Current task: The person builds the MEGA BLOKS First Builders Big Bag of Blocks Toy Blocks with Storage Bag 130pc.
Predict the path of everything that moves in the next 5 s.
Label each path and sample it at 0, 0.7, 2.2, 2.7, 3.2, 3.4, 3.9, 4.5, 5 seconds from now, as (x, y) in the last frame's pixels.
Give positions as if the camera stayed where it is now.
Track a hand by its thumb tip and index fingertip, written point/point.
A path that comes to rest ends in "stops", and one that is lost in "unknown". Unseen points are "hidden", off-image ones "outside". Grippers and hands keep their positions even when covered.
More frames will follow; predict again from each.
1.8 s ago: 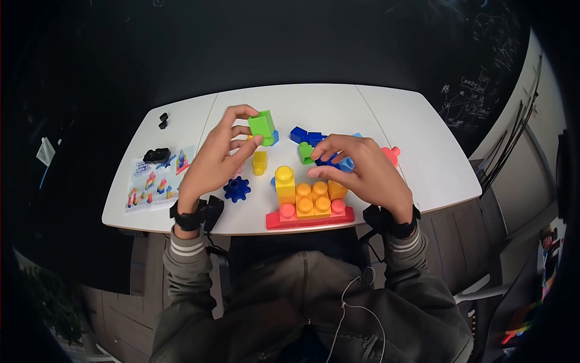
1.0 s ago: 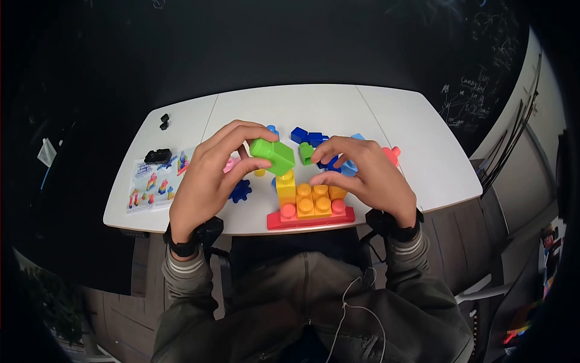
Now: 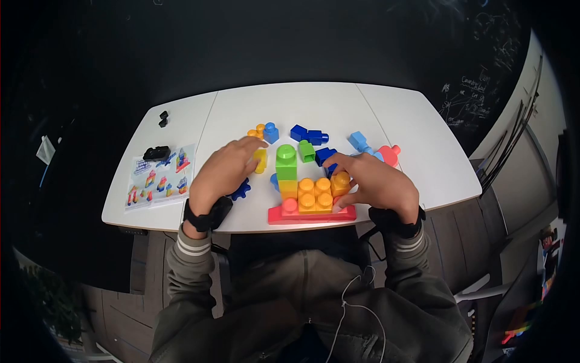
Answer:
block structure with red base: (312, 201) (304, 203) (287, 204) (284, 205) (287, 203) (287, 203) (287, 203) (293, 203) (292, 202)
yellow block: (260, 161) (246, 127) (312, 178) stops
green block: (306, 151) (306, 151) (306, 151) (312, 148) (319, 144) (323, 136) (312, 155) stops
orange two-stud block: (256, 132) (256, 132) (256, 132) (256, 132) (256, 132) (257, 134) (259, 119) (290, 173) (290, 179)
left hand: (257, 163)/(260, 145) (249, 145)/(238, 113) (275, 181)/(245, 157) (258, 199)/(242, 156) (242, 138)/(238, 130) (258, 129)/(251, 113) (264, 122)/(260, 111) (289, 183)/(293, 136) (280, 178)/(284, 170)
right hand: (336, 208)/(328, 165) (303, 185)/(311, 113) (314, 149)/(309, 138) (326, 170)/(302, 152) (321, 154)/(308, 133) (325, 142)/(325, 110) (311, 167)/(306, 137) (312, 171)/(311, 136) (315, 173)/(315, 140)

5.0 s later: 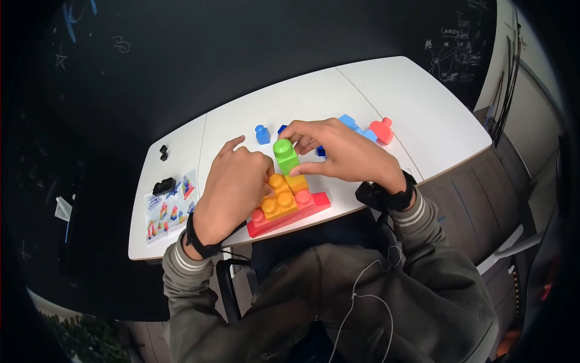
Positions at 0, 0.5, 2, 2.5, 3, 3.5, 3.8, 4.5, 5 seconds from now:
dark blue block: (323, 149) (323, 149) hidden (307, 140) (287, 155) (210, 176) (225, 149) (252, 181) (246, 183)
dark blue block: (330, 161) (330, 161) (330, 161) (314, 148) (300, 125) (274, 163) (277, 146) (267, 136) (262, 161)
left hand: (266, 182)/(267, 174) (267, 192)/(264, 165) (178, 245)/(160, 211) (184, 238)/(168, 204) (289, 199)/(298, 165) (245, 179)/(212, 142) (237, 149)/(224, 130) (263, 189)/(247, 176) (263, 187)/(248, 161)
right hand: (293, 171)/(284, 139) (330, 139)/(333, 112) (322, 163)/(294, 136) (314, 160)/(299, 133) (320, 166)/(290, 98) (277, 180)/(259, 143) (280, 164)/(270, 134) (273, 148)/(264, 107) (267, 173)/(258, 148)

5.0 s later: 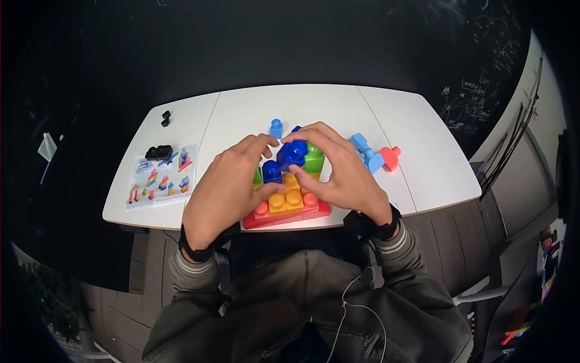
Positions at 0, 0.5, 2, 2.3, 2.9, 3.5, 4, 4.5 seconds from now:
dark blue block: (292, 154) (295, 165) (297, 175) stops
dark blue block: (299, 133) (299, 133) (299, 133) (293, 132) (293, 131) (259, 110) (229, 120) (246, 154)
dark blue block: (315, 135) (315, 135) (315, 135) (314, 132) (312, 126) (310, 120) (305, 117) (294, 133)
left hand: (282, 181)/(274, 151) (281, 178)/(273, 157) (284, 181)/(275, 162) (283, 179)/(274, 160) (284, 184)/(277, 152) (282, 157)/(297, 116) (265, 129)/(259, 98) (278, 162)/(265, 139)
right hand: (293, 168)/(291, 141) (300, 180)/(292, 142) (311, 154)/(296, 121) (303, 166)/(296, 124) (295, 145)/(299, 123) (293, 137)/(286, 92) (293, 142)/(291, 109) (289, 154)/(301, 132)

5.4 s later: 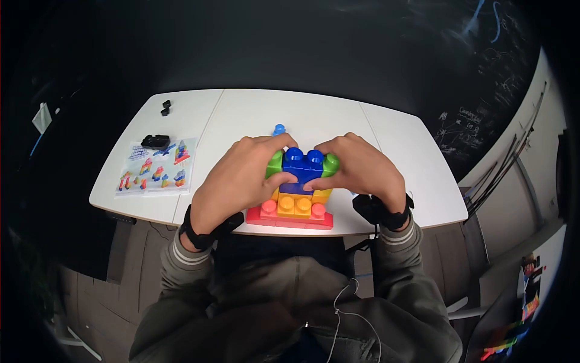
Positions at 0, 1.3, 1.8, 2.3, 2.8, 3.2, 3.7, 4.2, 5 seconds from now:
block structure with red base: (294, 200) (295, 190) (297, 191) (297, 191) (296, 192) (292, 191) (292, 191) (292, 191) (310, 189)
dark blue block: (293, 164) (312, 157) stops
dark blue block: (313, 166) (330, 159) stops
medium blue block: (279, 130) (279, 130) (279, 130) (279, 130) (279, 130) (279, 130) (279, 130) (277, 141) (219, 148)
light blue rounded block: (351, 178) (351, 178) (351, 178) (351, 178) (351, 178) (339, 176) (329, 180) (325, 181) hidden
small light blue block: (371, 155) (371, 155) (371, 155) (371, 155) (371, 155) (361, 165) (346, 170) (337, 171) hidden
light blue block: (389, 172) (389, 172) (389, 172) (389, 172) (378, 178) (374, 179) (371, 180) stops
left hand: (291, 179)/(290, 150) (287, 188)/(292, 142) (247, 126)/(249, 125) (258, 140)/(276, 130) (296, 187)/(301, 145) (273, 123)/(278, 117) (279, 151)/(302, 132) (271, 151)/(285, 141) (222, 149)/(225, 141)
right hand: (307, 189)/(316, 159) (350, 169)/(351, 162) (346, 160)/(351, 161) (360, 158)/(357, 151) (359, 166)/(353, 152) (348, 190)/(338, 160) (343, 191)/(330, 156) (389, 168)/(387, 145) (332, 195)/(330, 159)

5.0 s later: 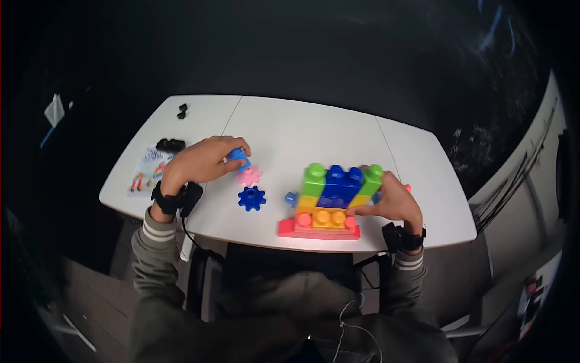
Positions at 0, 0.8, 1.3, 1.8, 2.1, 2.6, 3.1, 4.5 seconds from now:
medium blue block: (238, 159) (289, 192) (308, 211) (343, 245) (327, 220) (318, 202) (323, 153) (334, 153)
medium blue block: (292, 199) (294, 199) (338, 197) (373, 260) (363, 231) (358, 218) (360, 160) (353, 165)
left hand: (242, 160)/(244, 152) (285, 195)/(293, 187) (312, 208)/(326, 178) (344, 261)/(364, 233) (334, 236)/(350, 205) (330, 220)/(352, 191) (331, 159)/(333, 139) (326, 158)/(343, 127)
right hand: (349, 213)/(349, 177) (355, 211)/(359, 181) (364, 193)/(366, 167) (350, 199)/(357, 173) (374, 186)/(380, 153) (348, 233)/(356, 187) (352, 175)/(366, 144) (339, 181)/(356, 147)

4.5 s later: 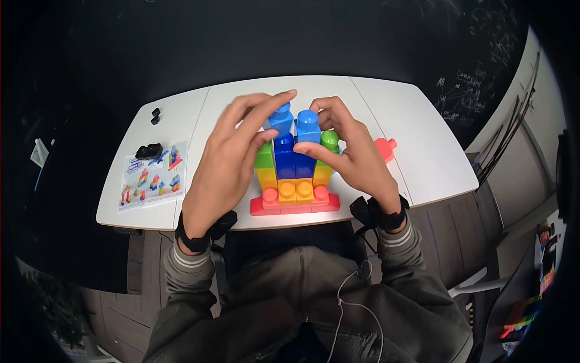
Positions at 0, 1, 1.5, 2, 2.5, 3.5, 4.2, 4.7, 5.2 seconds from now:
block structure with red base: (295, 178) (270, 174) (272, 171) (272, 170) (272, 171) (281, 169) (279, 168) stops
medium blue block: (280, 119) (247, 129) (249, 127) (251, 127) (252, 126) (262, 135) stops
medium blue block: (308, 128) (272, 126) (285, 133) stops
light blue rounded block: hidden (329, 162) (329, 162) (329, 162) (329, 162) (335, 84) (273, 113) (280, 111) (280, 111)
small light blue block: hidden hidden (339, 152) (339, 152) (339, 152) (339, 152) (339, 152) (338, 152) (345, 99)
left hand: (271, 127)/(282, 90) (275, 143)/(261, 110) (270, 139)/(259, 112) (273, 141)/(260, 111) (277, 141)/(262, 110) (286, 141)/(269, 97) (290, 142)/(262, 98) (292, 137)/(264, 99) (290, 137)/(265, 104)
right hand: (295, 148)/(310, 108) (299, 142)/(291, 112) (353, 137)/(350, 118) (374, 167)/(366, 144) (369, 151)/(359, 135) (353, 76)/(354, 68) (259, 104)/(282, 90) (327, 172)/(319, 140) (336, 110)/(334, 96)

